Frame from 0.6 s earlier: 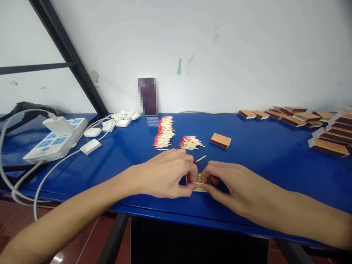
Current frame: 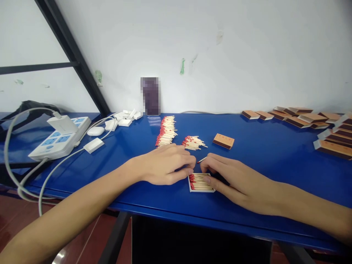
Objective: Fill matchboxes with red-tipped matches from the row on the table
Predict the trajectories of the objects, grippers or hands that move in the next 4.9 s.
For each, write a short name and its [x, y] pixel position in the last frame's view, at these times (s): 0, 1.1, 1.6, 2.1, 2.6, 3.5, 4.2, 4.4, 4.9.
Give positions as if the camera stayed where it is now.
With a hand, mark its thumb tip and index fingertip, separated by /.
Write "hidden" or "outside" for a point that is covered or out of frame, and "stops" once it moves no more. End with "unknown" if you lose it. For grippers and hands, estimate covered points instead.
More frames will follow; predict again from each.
white matchbox tray with red-tipped matches: [201, 183] [202, 182] [202, 182] [204, 182] [203, 182] [204, 181] [198, 164] [197, 164] [198, 167]
orange-brown matchbox sleeve: [223, 141] [223, 141] [223, 141] [223, 141] [223, 141] [223, 141] [223, 169] [221, 166] [217, 167]
left hand: [191, 171]/[186, 174] [197, 183]/[189, 173] [196, 194]/[196, 178] [196, 192]/[200, 177] [199, 192]/[199, 178] [197, 191]/[201, 175] [194, 172]/[197, 159] [193, 174]/[196, 162] [194, 178]/[196, 170]
right hand: [206, 177]/[208, 179] [203, 181]/[201, 180] [203, 180]/[205, 180] [206, 172]/[208, 178] [203, 178]/[208, 180] [208, 159]/[209, 161] [225, 179]/[218, 165] [220, 177]/[225, 167] [218, 178]/[222, 168]

